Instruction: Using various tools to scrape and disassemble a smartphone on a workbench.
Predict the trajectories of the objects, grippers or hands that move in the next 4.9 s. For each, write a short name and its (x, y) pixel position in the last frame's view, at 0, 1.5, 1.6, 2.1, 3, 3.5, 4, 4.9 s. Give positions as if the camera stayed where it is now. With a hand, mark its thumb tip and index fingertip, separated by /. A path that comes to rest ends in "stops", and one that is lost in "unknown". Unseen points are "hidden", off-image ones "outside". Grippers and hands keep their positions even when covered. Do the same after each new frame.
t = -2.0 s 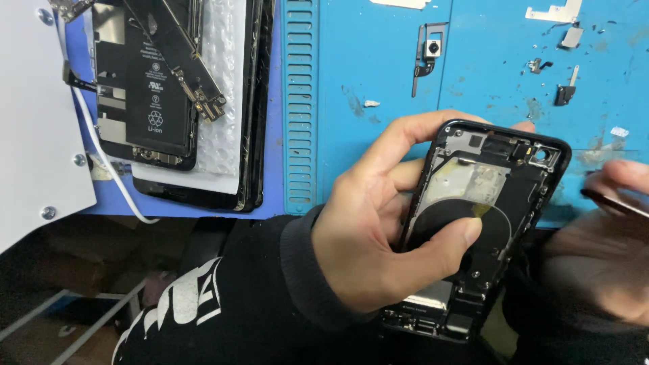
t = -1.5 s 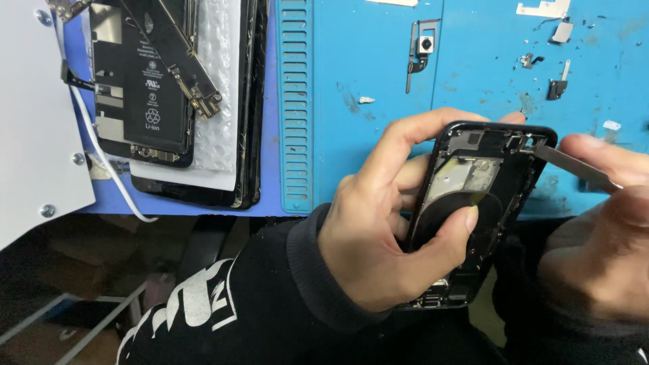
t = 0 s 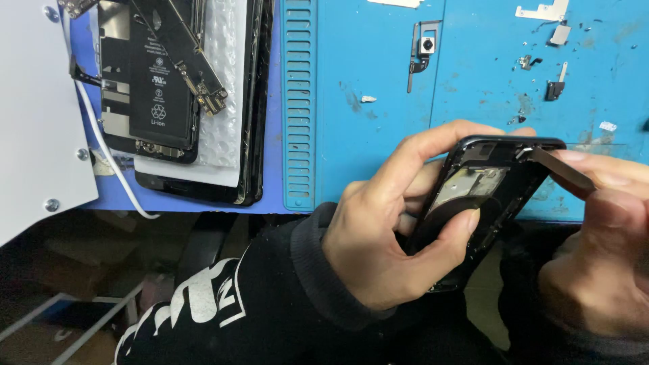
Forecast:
black phone rear housing: (481, 211) (484, 212) (484, 212) (484, 210) (567, 271) (489, 255) (460, 237) (503, 256)
metal pry tool: (586, 186) hidden (587, 192) (585, 191) outside outside (624, 287) outside
left hand: (469, 219)/(471, 132) (470, 213)/(480, 129) (469, 214)/(476, 126) (471, 214)/(475, 133) (507, 261)/(566, 229) (522, 296)/(580, 297) (487, 309)/(506, 250) (617, 328)/outside

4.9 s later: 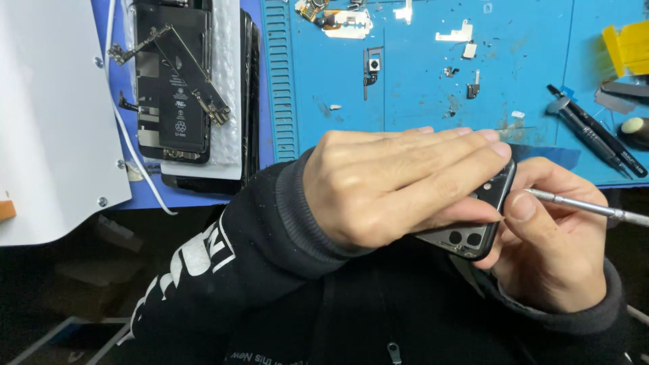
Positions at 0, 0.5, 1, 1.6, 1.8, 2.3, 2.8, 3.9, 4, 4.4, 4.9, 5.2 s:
black phone rear housing: (436, 198) (439, 191) (432, 183) (408, 166) (397, 163) (371, 161) (370, 167) (376, 171) (374, 169) (374, 167) (403, 192) (410, 197)
metal pry tool: (573, 204) (571, 188) (563, 186) (549, 209) (548, 208) (546, 207) (543, 227) (550, 245) (552, 247) (553, 210) (554, 225) (559, 222)
left hand: (487, 211)/(500, 146) (476, 204)/(485, 139) (462, 180)/(461, 136) (432, 155)/(416, 133) (407, 159)/(407, 128) (375, 194)/(398, 153) (364, 193)/(384, 157) (366, 202)/(389, 178) (355, 184)/(383, 173) (370, 194)/(396, 174) (396, 220)/(429, 186) (402, 215)/(442, 184)
right hand: (524, 199)/(505, 206) (521, 191)/(501, 194) (516, 195)/(496, 188) (508, 236)/(509, 187) (508, 237)/(508, 185) (507, 242)/(509, 202) (496, 251)/(495, 193) (506, 271)/(510, 231) (510, 273)/(514, 234) (523, 181)/(504, 150) (497, 188)/(510, 178) (516, 202)/(521, 193)

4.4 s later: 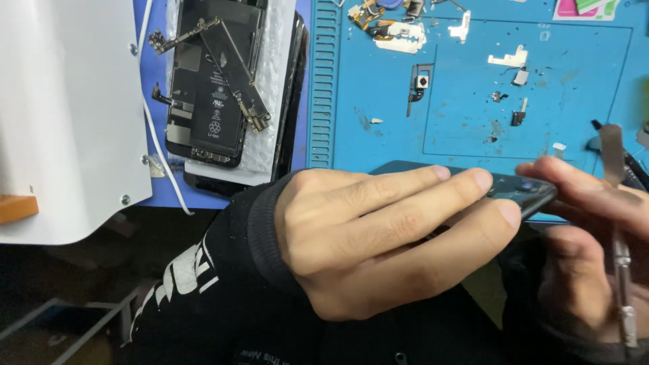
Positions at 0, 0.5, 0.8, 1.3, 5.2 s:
black phone rear housing: (461, 198) (462, 217) (464, 221) stops
metal pry tool: (621, 253) (619, 269) (620, 265) (617, 274) (632, 269)
left hand: (449, 226)/(494, 212) (479, 259)/(531, 230) (479, 252)/(538, 226) (481, 244)/(536, 226) (462, 289)/(487, 248)
right hand: (591, 218)/(567, 180) (556, 220)/(571, 211) (572, 236)/(577, 227) (575, 235)/(582, 232) outside/(629, 252)

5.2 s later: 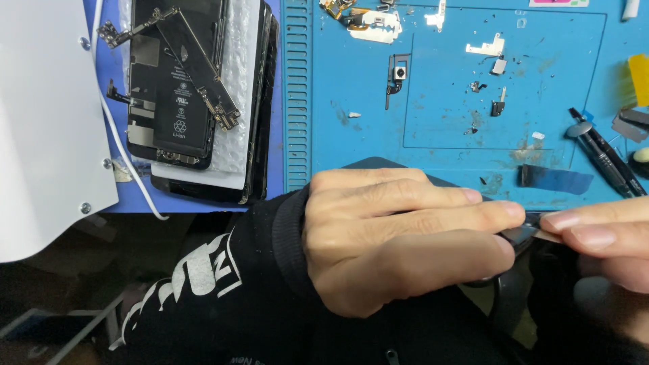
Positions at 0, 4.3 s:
black phone rear housing: (436, 215) (463, 190)
left hand: (438, 284)/(461, 240) (495, 156)/(505, 126)

